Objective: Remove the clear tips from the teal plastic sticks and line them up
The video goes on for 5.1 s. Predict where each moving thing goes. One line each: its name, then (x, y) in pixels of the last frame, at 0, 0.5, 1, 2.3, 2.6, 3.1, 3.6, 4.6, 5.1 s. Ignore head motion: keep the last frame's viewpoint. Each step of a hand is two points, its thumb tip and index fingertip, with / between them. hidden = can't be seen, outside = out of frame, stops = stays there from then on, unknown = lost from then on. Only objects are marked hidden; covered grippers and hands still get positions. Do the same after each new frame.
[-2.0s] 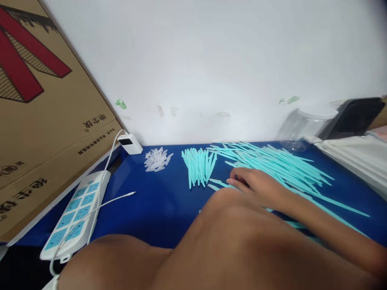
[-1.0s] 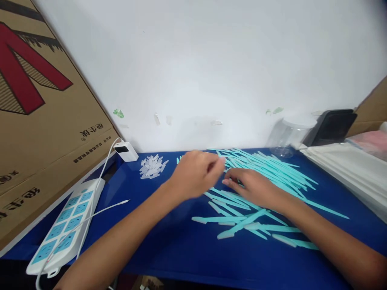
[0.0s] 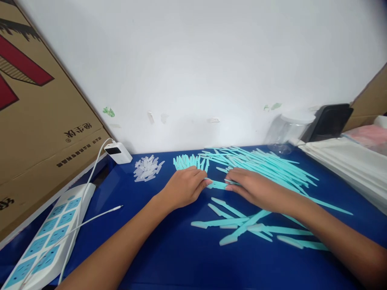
first bunch of teal plastic sticks: (221, 185) (220, 175) (217, 186) (226, 167) (225, 166) (215, 172) (181, 159) (178, 169) (176, 174)
second bunch of teal plastic sticks: hidden hidden hidden hidden hidden hidden hidden (229, 176) (222, 195)
left hand: (210, 182)/(202, 185) (182, 156)/(172, 168) (204, 179)/(195, 184) (152, 156)/(144, 161) (180, 157)/(175, 165) (216, 176)/(213, 196) (186, 157)/(187, 167) (208, 177)/(205, 178) (222, 197)/(212, 200)
right hand: (227, 187)/(232, 192) (227, 177)/(230, 184) (223, 184)/(224, 191) (233, 167)/(230, 172) (232, 170)/(226, 168) (228, 178)/(222, 173) (226, 179)/(219, 176) (228, 182)/(216, 174) (219, 199)/(226, 203)

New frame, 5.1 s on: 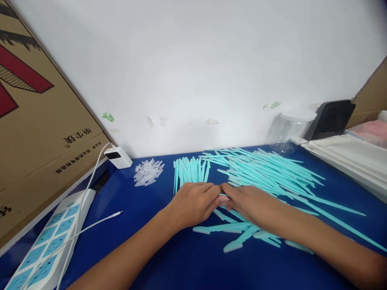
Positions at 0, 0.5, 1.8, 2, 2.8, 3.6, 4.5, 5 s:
second bunch of teal plastic sticks: (225, 197) (222, 184) (231, 167) (224, 178) (164, 173) (176, 181) hidden hidden
third bunch of teal plastic sticks: (227, 227) (227, 227) (227, 227) (227, 227) (227, 227) (230, 221) (227, 183) (225, 183)
left hand: (225, 198)/(214, 202) (211, 178)/(198, 190) (189, 161)/(186, 168) (226, 182)/(225, 195) (170, 163)/(163, 172) (175, 165)/(168, 172) (210, 180)/(205, 192) (212, 182)/(203, 192)
right hand: (222, 200)/(229, 204) (225, 186)/(232, 197) (232, 166)/(235, 185) (229, 172)/(232, 198) (229, 169)/(224, 187) (228, 226)/(235, 212) (228, 185)/(227, 189) (225, 186)/(216, 183)

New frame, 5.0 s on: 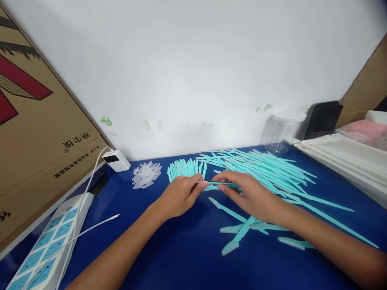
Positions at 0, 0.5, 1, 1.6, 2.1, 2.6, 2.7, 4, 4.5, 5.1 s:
third bunch of teal plastic sticks: (220, 184) (219, 184) (230, 169) (221, 176) (175, 163) (173, 185) (173, 185) hidden hidden hidden
fourth bunch of teal plastic sticks: hidden hidden hidden hidden hidden (242, 191) (242, 191) (226, 197) (224, 195) (218, 190)
left hand: (207, 183)/(199, 193) (206, 181)/(193, 191) (152, 160)/(146, 169) (213, 177)/(215, 188) (178, 162)/(178, 171) (175, 168)/(168, 178) (174, 168)/(167, 177) (218, 197)/(208, 206) (216, 189)/(207, 202) (206, 175)/(195, 194)
right hand: (219, 187)/(211, 185) (218, 184)/(218, 193) (227, 170)/(234, 181) (219, 176)/(219, 191) (217, 184)/(215, 193) (229, 174)/(229, 174) (228, 179)/(231, 174) (214, 206)/(211, 188) (213, 201)/(211, 189) (214, 191)/(229, 202)

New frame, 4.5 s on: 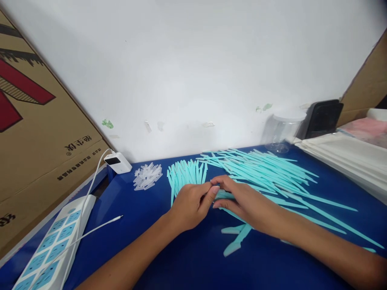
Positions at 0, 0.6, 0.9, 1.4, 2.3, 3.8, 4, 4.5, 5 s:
fourth bunch of teal plastic sticks: (225, 195) (219, 190) (218, 189) (226, 168) (220, 171) (172, 184) (172, 184) hidden hidden
clear plastic tip: hidden hidden hidden hidden (156, 198) hidden hidden (154, 192) (144, 190)
left hand: (217, 190)/(208, 203) (207, 176)/(196, 195) (204, 174)/(194, 195) (155, 147)/(152, 165) (206, 174)/(212, 180) (163, 198)/(159, 184) (164, 198)/(161, 185) (161, 195)/(151, 189) (152, 185)/(145, 182)
right hand: (214, 202)/(212, 190) (215, 192)/(230, 203) (215, 189)/(234, 200) (227, 168)/(244, 180) (225, 174)/(229, 188) (219, 189)/(215, 195) (219, 188)/(215, 195) (223, 181)/(220, 186) (223, 181)/(223, 187)

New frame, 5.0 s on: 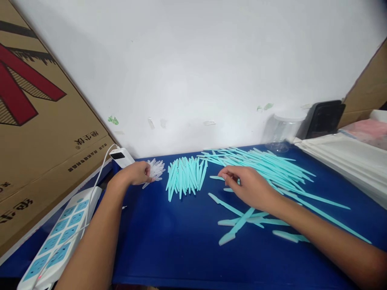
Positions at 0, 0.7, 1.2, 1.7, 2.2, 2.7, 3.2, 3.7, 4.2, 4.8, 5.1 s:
fifth bunch of teal plastic sticks: (244, 219) (224, 204) (223, 204) (219, 194) (215, 182) (219, 184) (217, 184) (215, 191) (215, 183) (221, 171) (221, 168)
left hand: (154, 180)/(147, 177) (182, 163)/(174, 169) (199, 175)/(188, 181) (215, 187)/(203, 197) (200, 166)/(197, 182) (208, 176)/(199, 188) (204, 173)/(195, 189) (204, 172)/(193, 189) (178, 153)/(175, 171) (157, 160)/(149, 168) (170, 153)/(167, 161)
right hand: (221, 177)/(221, 182) (222, 213)/(228, 206) (222, 209)/(233, 210) (214, 201)/(219, 197) (216, 185)/(226, 194) (213, 187)/(223, 192) (211, 189)/(223, 197) (211, 189)/(217, 208) (215, 181)/(222, 199) (219, 172)/(222, 187) (221, 168)/(221, 184)

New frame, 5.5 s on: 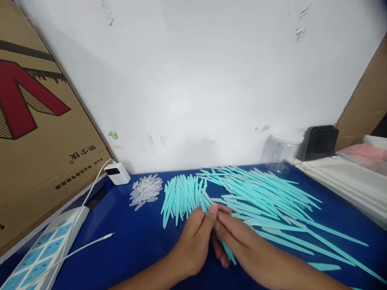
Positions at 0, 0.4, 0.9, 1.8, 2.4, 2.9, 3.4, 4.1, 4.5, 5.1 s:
fifth bunch of teal plastic sticks: (215, 224) (171, 193) (170, 207) hidden hidden hidden hidden hidden hidden hidden
sixth bunch of teal plastic sticks: hidden hidden (245, 215) (240, 208) (220, 218) (221, 221) (217, 212) (223, 194) (225, 193) (229, 186)
left hand: (219, 208)/(231, 214) (182, 177)/(179, 191) (179, 181)/(175, 185) (191, 186)/(181, 198) (214, 210)/(209, 220) (210, 206)/(202, 221) (189, 184)/(179, 203) (155, 176)/(148, 179) (185, 178)/(179, 189) (162, 175)/(158, 183)
right hand: (213, 222)/(211, 240) (218, 202)/(219, 212) (230, 188)/(233, 197) (233, 206)/(244, 211) (219, 218)/(227, 224) (212, 224)/(223, 230) (219, 210)/(235, 230) (223, 199)/(232, 214) (222, 197)/(229, 212) (230, 188)/(232, 202)

